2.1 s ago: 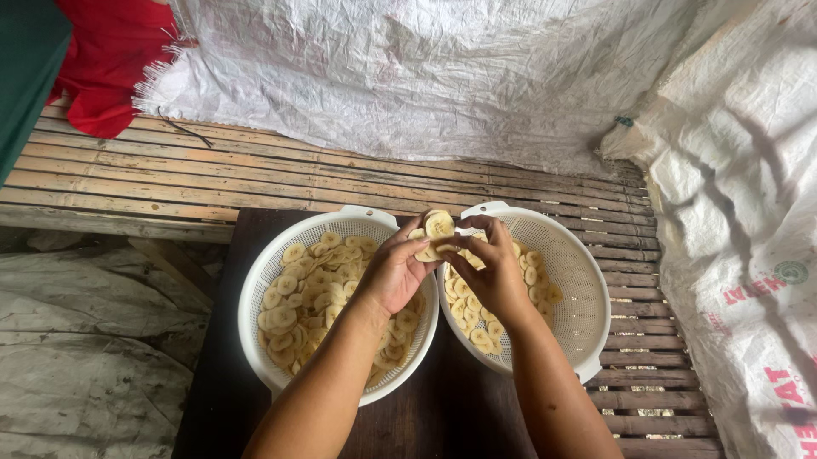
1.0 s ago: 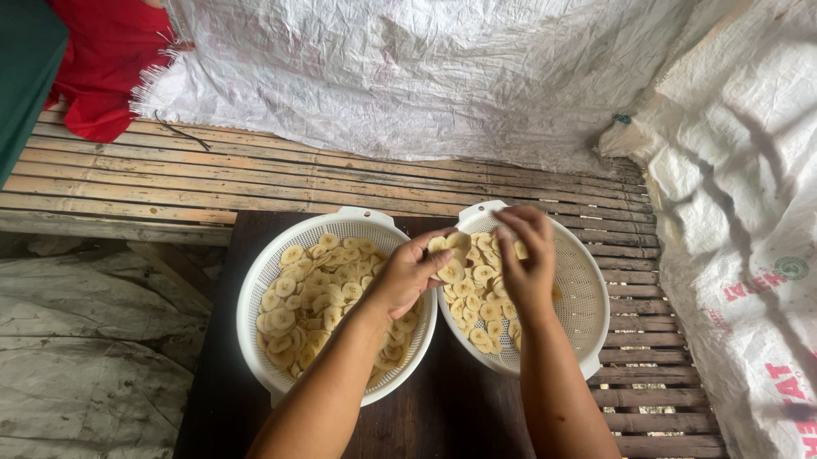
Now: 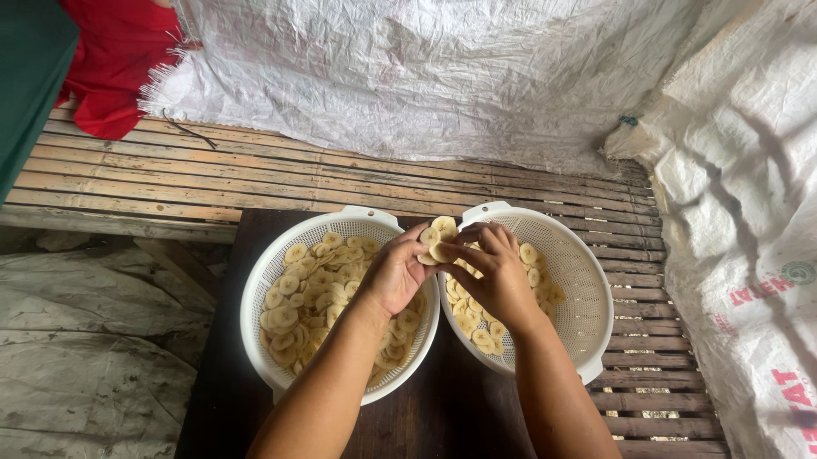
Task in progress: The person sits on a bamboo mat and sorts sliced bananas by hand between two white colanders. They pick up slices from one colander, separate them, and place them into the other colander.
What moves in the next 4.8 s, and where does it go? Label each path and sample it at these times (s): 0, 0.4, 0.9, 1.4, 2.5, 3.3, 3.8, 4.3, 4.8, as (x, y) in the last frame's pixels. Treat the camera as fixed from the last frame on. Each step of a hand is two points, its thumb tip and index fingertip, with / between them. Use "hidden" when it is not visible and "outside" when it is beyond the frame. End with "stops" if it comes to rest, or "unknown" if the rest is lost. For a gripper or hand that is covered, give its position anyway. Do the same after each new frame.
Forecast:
left hand: (422, 244)/(444, 224) (431, 253)/(451, 227) (425, 240)/(446, 223) (417, 223)/(444, 220) (422, 228)/(449, 220) (425, 232)/(447, 217) (420, 232)/(440, 216) (418, 234)/(435, 211) (426, 236)/(439, 211)
right hand: (446, 269)/(442, 249) (490, 233)/(491, 210) (498, 231)/(500, 218) (445, 264)/(448, 252) (486, 231)/(488, 212) (439, 265)/(437, 244) (465, 243)/(463, 238) (449, 253)/(454, 242) (446, 255)/(445, 234)

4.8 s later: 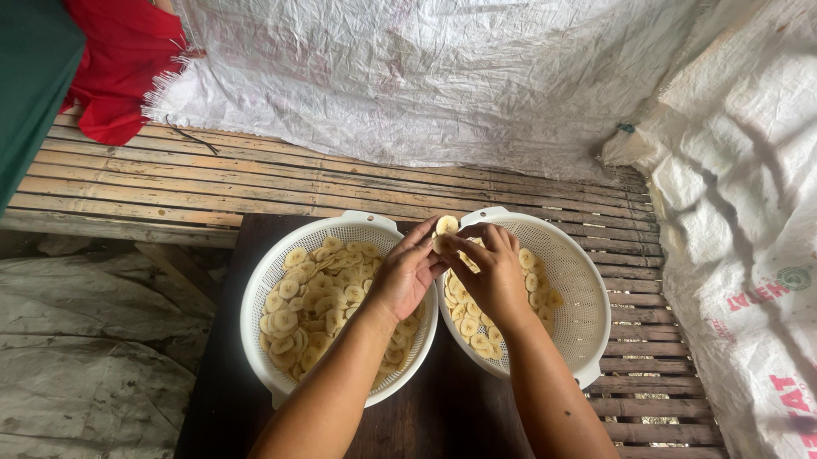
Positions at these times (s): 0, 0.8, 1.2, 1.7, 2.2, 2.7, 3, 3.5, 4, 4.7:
small stack of banana slices: hidden hidden hidden hidden hidden hidden hidden hidden (407, 285) (424, 257)
left hand: (428, 240)/(441, 216) (433, 243)/(440, 228) (441, 247)/(452, 229) (440, 249)/(452, 233) (439, 246)/(445, 238) (433, 241)/(437, 236) (442, 246)/(446, 240) (414, 298)/(404, 258) (411, 295)/(408, 281) (423, 252)/(421, 247)
right hand: (447, 259)/(447, 238) (460, 257)/(461, 246) (454, 258)/(453, 236) (493, 233)/(490, 217) (511, 224)/(510, 222) (487, 230)/(483, 222) (454, 251)/(455, 235) (497, 228)/(493, 220) (492, 229)/(488, 222) (483, 237)/(478, 223)

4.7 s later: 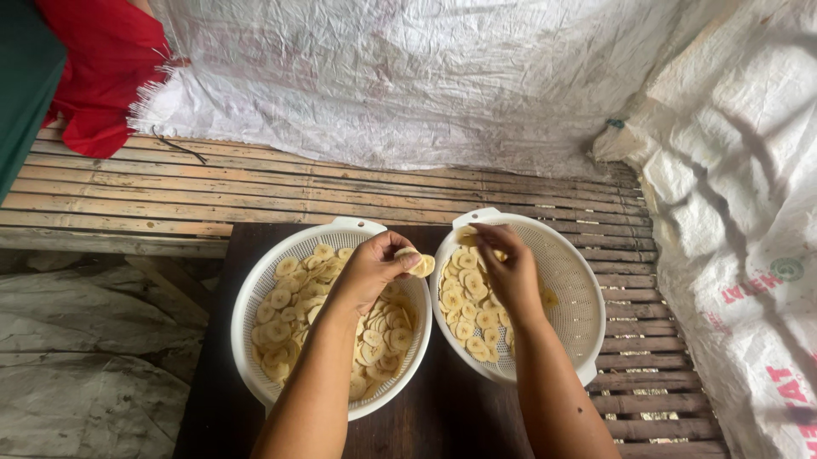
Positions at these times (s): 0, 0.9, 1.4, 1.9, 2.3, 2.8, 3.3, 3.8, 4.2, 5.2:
small stack of banana slices: (416, 261) (431, 249) (435, 254) (436, 253) hidden hidden hidden hidden hidden hidden
large clump of banana slices: hidden hidden hidden hidden hidden hidden (388, 272) (436, 252) (426, 244) (439, 254)
left hand: (416, 257)/(413, 251) (432, 253)/(433, 248) (441, 257)/(438, 233) (439, 257)/(428, 232) (410, 301)/(389, 285) (397, 337)/(397, 314) (394, 269)/(390, 250) (435, 243)/(437, 233) (417, 236)/(423, 226) (435, 248)/(444, 234)
right hand: (475, 240)/(470, 226) (446, 254)/(441, 242) (449, 253)/(447, 248) (485, 235)/(485, 232) (505, 222)/(501, 219) (513, 223)/(508, 220) (483, 236)/(479, 231) (467, 250)/(462, 241) (508, 231)/(504, 229) (454, 262)/(454, 236)

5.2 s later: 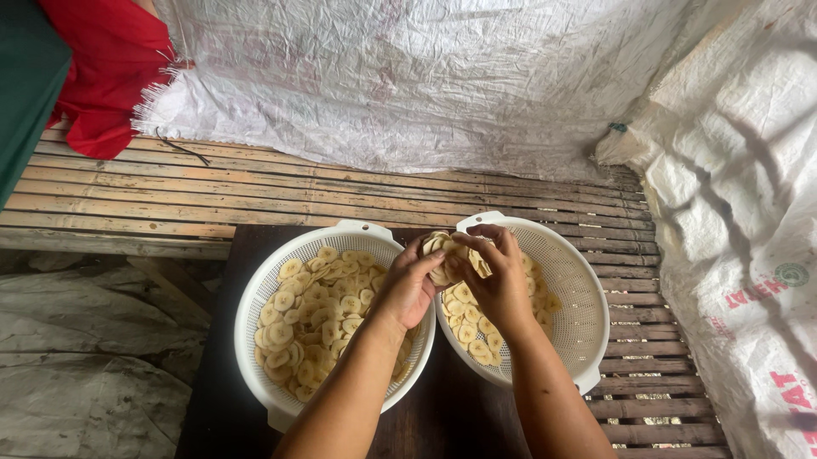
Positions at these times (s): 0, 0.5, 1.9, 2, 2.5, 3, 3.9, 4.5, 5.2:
large clump of banana slices: (443, 256) (438, 248) (434, 244) (440, 247) (452, 259) (452, 266) (456, 270) (448, 257) (444, 254)
left hand: (439, 250)/(448, 236) (432, 246)/(437, 231) (440, 252)/(437, 227) (438, 258)/(442, 225) (435, 249)/(457, 235) (445, 263)/(466, 240) (449, 278)/(469, 244) (439, 254)/(452, 231) (437, 251)/(448, 229)
right hand: (458, 264)/(459, 238) (469, 253)/(474, 234) (481, 247)/(480, 236) (499, 242)/(502, 221) (471, 250)/(467, 237) (456, 265)/(451, 237) (463, 266)/(453, 250) (474, 245)/(479, 229) (496, 236)/(492, 231)

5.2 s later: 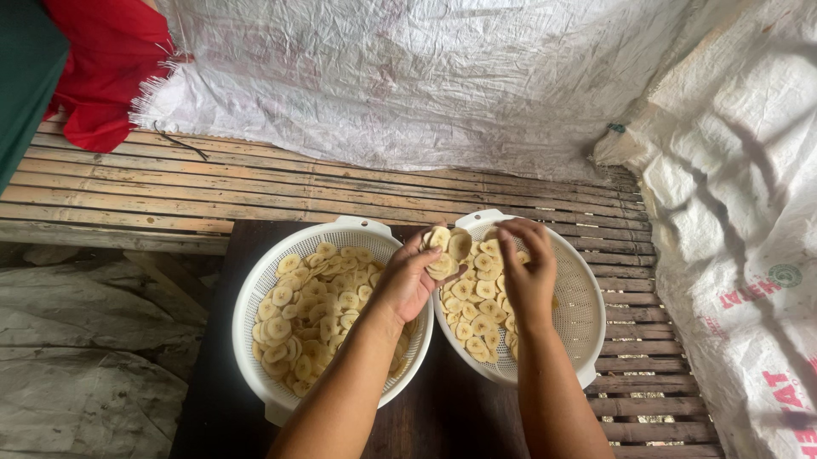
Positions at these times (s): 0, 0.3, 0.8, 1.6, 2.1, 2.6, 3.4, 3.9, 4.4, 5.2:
large clump of banana slices: (446, 251) (442, 253) (445, 251) (425, 240) (443, 246) (458, 259) (448, 255) (447, 255) (450, 261) (446, 255)
left hand: (438, 248)/(449, 226) (439, 246)/(448, 226) (438, 244)/(447, 225) (415, 235)/(422, 220) (432, 238)/(444, 227) (440, 241)/(464, 230) (432, 240)/(453, 232) (431, 237)/(453, 231) (433, 241)/(457, 236) (427, 242)/(447, 233)
right hand: (497, 234)/(494, 229) (462, 259)/(462, 236) (488, 241)/(490, 226) (481, 246)/(480, 237) (446, 274)/(454, 257) (464, 256)/(470, 226) (453, 278)/(453, 253) (499, 241)/(502, 233) (477, 251)/(479, 244) (494, 247)/(495, 243)

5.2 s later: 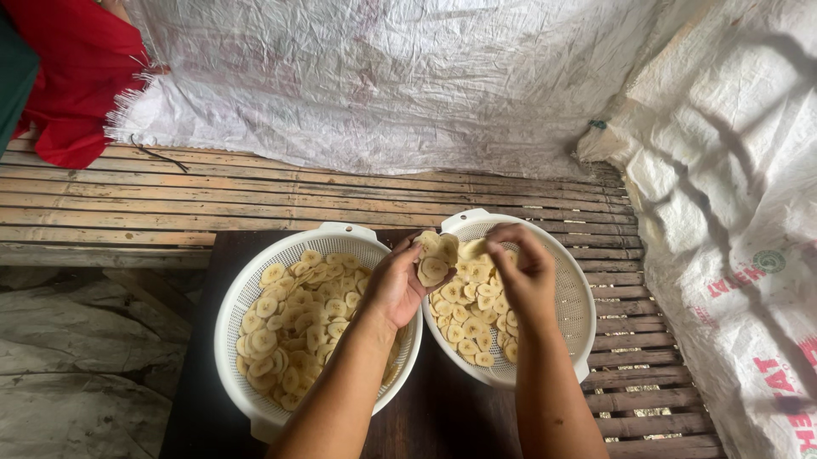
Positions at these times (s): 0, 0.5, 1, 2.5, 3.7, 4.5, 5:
large clump of banana slices: (435, 256) (435, 256) (427, 250) (452, 262) (434, 259) (440, 256) (429, 248)
left hand: (416, 244)/(436, 235) (420, 244)/(434, 236) (411, 239)/(426, 231) (438, 259)/(459, 242) (436, 251)/(440, 233) (439, 251)/(444, 233) (429, 245)/(432, 227)
right hand: (482, 247)/(483, 243) (441, 274)/(449, 260) (447, 280)/(437, 262) (475, 246)/(475, 228) (455, 259)/(458, 242) (467, 249)/(470, 242) (442, 271)/(447, 250)

